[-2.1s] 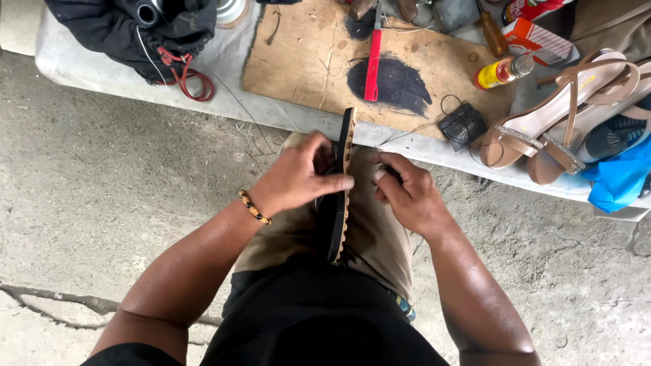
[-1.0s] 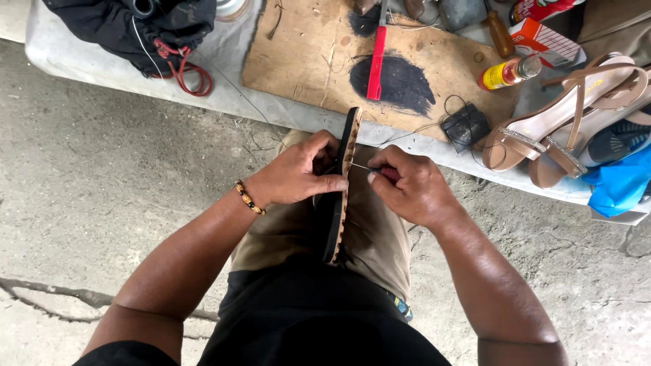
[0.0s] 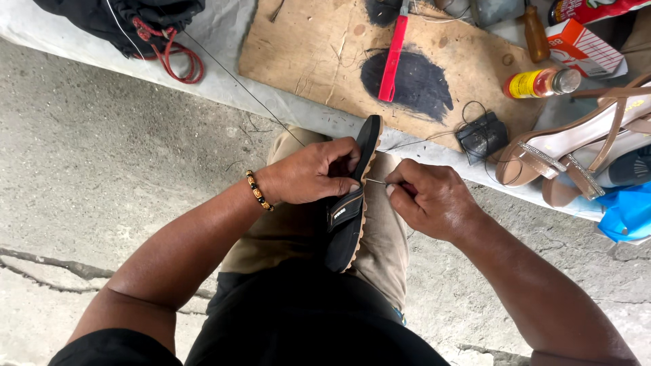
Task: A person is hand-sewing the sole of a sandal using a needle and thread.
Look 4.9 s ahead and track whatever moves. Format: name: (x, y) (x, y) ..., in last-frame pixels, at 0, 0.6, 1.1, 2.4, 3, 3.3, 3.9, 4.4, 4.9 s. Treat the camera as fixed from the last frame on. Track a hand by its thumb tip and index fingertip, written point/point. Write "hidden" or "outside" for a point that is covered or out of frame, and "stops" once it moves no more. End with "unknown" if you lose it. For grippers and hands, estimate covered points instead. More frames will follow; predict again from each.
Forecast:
black flip-flop with tan sole: (354, 195) (354, 197) (354, 197) (351, 201) (334, 205) (322, 189) (341, 215) (365, 223) (361, 217)
stitching awl with dark red handle: (393, 185) (384, 182) (383, 184) (384, 181) (409, 186) (362, 186) (418, 210) (394, 213) (390, 203)
black sewing thread: (403, 144) (403, 144) (403, 144) (406, 148) (387, 160) (354, 160) (383, 185) (393, 188) (407, 154)
left hand: (361, 184)/(355, 167) (362, 184)/(354, 168) (363, 185)/(354, 169) (337, 181)/(349, 177) (343, 217)/(352, 136) (304, 151)/(322, 112) (353, 194)/(351, 128) (391, 200)/(385, 141) (303, 138)/(311, 107)
right hand: (395, 189)/(394, 187) (385, 185)/(383, 181) (381, 183)/(382, 181) (364, 185)/(387, 186) (405, 182)/(395, 186) (332, 194)/(352, 183) (404, 210)/(398, 208) (354, 221)/(376, 210) (368, 214)/(379, 200)

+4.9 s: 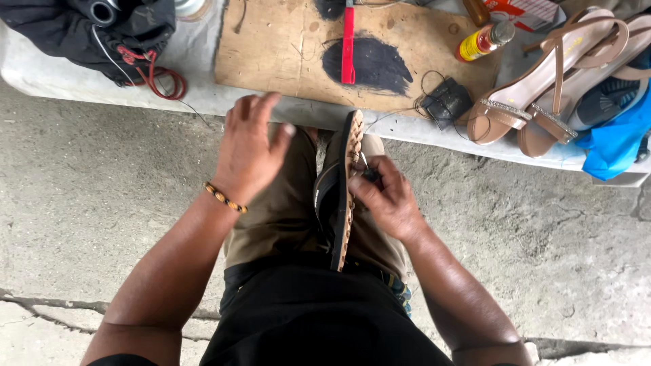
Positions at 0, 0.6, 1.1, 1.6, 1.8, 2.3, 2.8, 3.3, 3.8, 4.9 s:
black flip-flop with tan sole: (345, 191) (347, 192) (347, 192) (347, 192) (346, 191) (346, 188) (346, 188) (345, 187) (352, 190) (359, 190)
stitching awl with dark red handle: (369, 174) (381, 168) (479, 198) (396, 180) (371, 175) (368, 172) (381, 174) (377, 177) (392, 175) (386, 172)
black sewing thread: (374, 123) (362, 162) (412, 158) (401, 149) (413, 146) (320, 130) (423, 140) stops
left hand: (276, 124)/(277, 94) (353, 181)/(343, 131) (353, 183)/(340, 137) (343, 160)/(343, 136) (336, 163)/(339, 134) (307, 128)/(283, 140) (349, 175)/(334, 162) (345, 179)/(332, 163) (337, 159)/(344, 158) (363, 165)/(358, 161)
right hand: (350, 186)/(360, 174) (371, 173)/(369, 157) (482, 195)/(461, 178) (418, 166)/(408, 176) (339, 174)/(364, 164) (341, 169)/(359, 182) (377, 178)/(369, 162) (367, 182)/(369, 169) (395, 180)/(387, 170) (391, 177)/(385, 169)

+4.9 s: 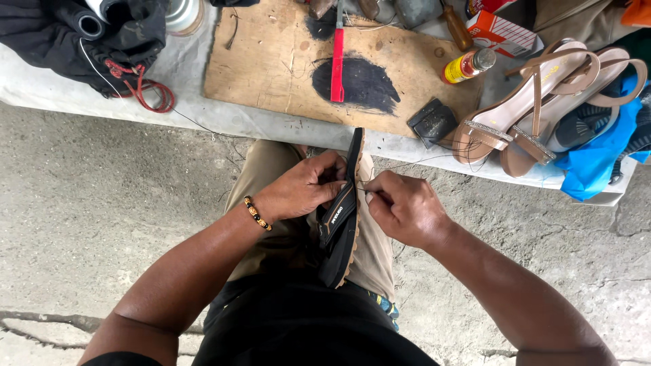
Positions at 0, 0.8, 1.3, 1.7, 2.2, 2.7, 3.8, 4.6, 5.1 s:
black flip-flop with tan sole: (346, 208) (345, 211) (344, 214) (342, 215) (343, 215) (332, 218) (337, 214) stops
stitching awl with dark red handle: (372, 192) (367, 193) (368, 188) (366, 182) (386, 190) (384, 201) (374, 191) (632, 233) (361, 199)
black sewing thread: (409, 164) (409, 164) (320, 180) (401, 173) (411, 173) (356, 188) (357, 192) (419, 188) (328, 186)
left hand: (350, 185)/(345, 180) (349, 184)/(344, 180) (308, 180)/(311, 175) (327, 180)/(342, 172) (326, 192)/(341, 186) (356, 229)/(351, 153) (336, 192)/(333, 153) (341, 209)/(340, 161) (318, 178)/(307, 177)
right hand: (377, 197)/(371, 189) (370, 195)/(368, 191) (370, 194)/(367, 186) (363, 192)/(363, 195) (354, 191)/(383, 201) (380, 189)/(371, 198) (369, 192)/(365, 179) (636, 255)/(614, 254) (331, 196)/(353, 207)

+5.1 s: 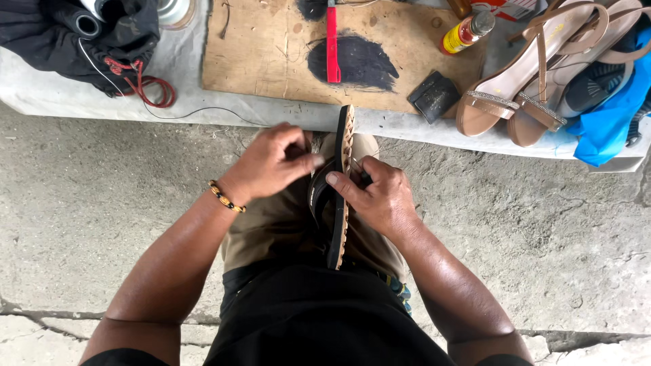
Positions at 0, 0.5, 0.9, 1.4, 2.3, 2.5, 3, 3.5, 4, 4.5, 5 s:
stitching awl with dark red handle: (363, 177) (378, 177) (368, 181) (373, 181) (375, 177) (373, 178) (372, 173) (372, 168) (382, 175) (401, 184) (370, 183)
black sewing thread: (323, 159) (401, 128) (401, 128) (401, 128) (401, 128) (401, 128) (401, 128) (320, 173) (411, 135) (372, 165) (294, 129)
left hand: (319, 158)/(308, 158) (342, 169)/(329, 159) (339, 178)/(327, 166) (336, 176)/(328, 166) (351, 168)/(347, 164) (350, 169)/(346, 163) (352, 169)/(348, 165) (303, 154)/(309, 153) (332, 177)/(347, 169) (358, 205)/(353, 132) (267, 119)/(280, 89)
right hand: (333, 175)/(356, 185) (368, 178)/(366, 161) (365, 185)/(357, 170) (369, 188)/(366, 175) (373, 177)/(363, 171) (372, 179)/(361, 173) (370, 176)/(364, 170) (373, 173)/(367, 165) (365, 179)/(376, 178) (391, 181)/(385, 180) (342, 194)/(362, 179)

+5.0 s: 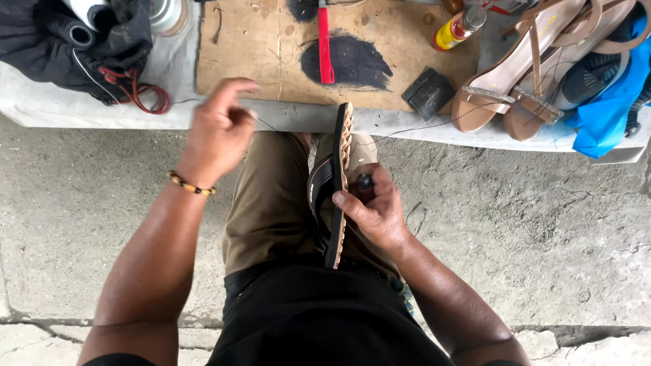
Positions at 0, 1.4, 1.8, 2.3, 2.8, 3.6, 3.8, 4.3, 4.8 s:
black flip-flop with tan sole: (338, 186) (335, 185) (334, 185) (333, 184) (329, 185) (341, 188) (343, 189) (351, 190) (341, 189)
stitching awl with dark red handle: (364, 183) hidden (357, 186) (365, 174) (363, 186) (383, 190) (382, 188) (377, 183) (362, 177)
black sewing thread: (285, 132) (438, 161) (352, 165) (346, 161) (376, 135) (376, 135) (376, 135) (376, 135) (307, 174)
left hand: (260, 123)/(271, 93) (341, 198)/(335, 136) (313, 161)/(316, 131) (306, 156)/(296, 154) (313, 189)/(309, 174) (340, 191)/(336, 177) (345, 190)/(339, 177) (347, 189)/(340, 166) (304, 167)/(314, 159)
right hand: (336, 194)/(357, 179) outside (324, 185)/(348, 187) (347, 182)/(353, 183) (357, 194)/(354, 171) (377, 193)/(374, 187) (377, 190)/(374, 187) (373, 189)/(365, 178) (362, 175)/(359, 182)

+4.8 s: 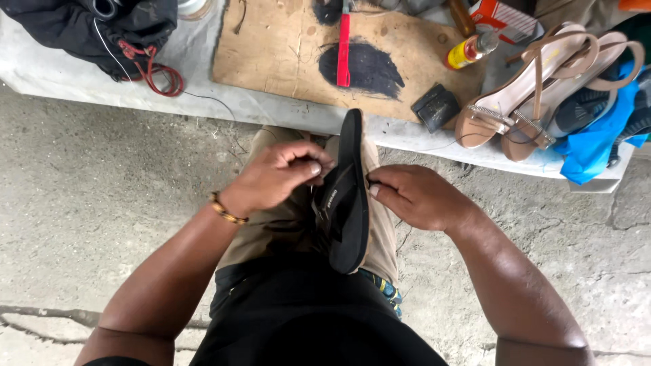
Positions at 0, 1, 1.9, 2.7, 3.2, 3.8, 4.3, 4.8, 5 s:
black flip-flop with tan sole: (349, 192) (342, 194) (337, 188) (335, 189) (336, 190) (329, 188) (341, 190) stops
stitching awl with dark red handle: (372, 182) (368, 185) (371, 181) (367, 198) (367, 193) (553, 204) (368, 193) stops
black sewing thread: (331, 171) (357, 174) (356, 168) (352, 192) (351, 184) (433, 173) (397, 159) (319, 142) (322, 147)
left hand: (320, 165)/(330, 159) (362, 214)/(350, 133) (306, 150)/(295, 112) (344, 207)/(331, 139) (344, 209)/(334, 140) (329, 211)/(323, 144) (338, 192)/(339, 145) (298, 144)/(275, 155) (299, 148)/(274, 156)
right hand: (374, 180)/(369, 186) (353, 195)/(367, 188) (367, 182)/(361, 169) (359, 203)/(352, 190) (361, 198)/(355, 182) (564, 213)/(531, 195) (335, 199)/(359, 180) (334, 198)/(355, 206) (345, 201)/(357, 202)

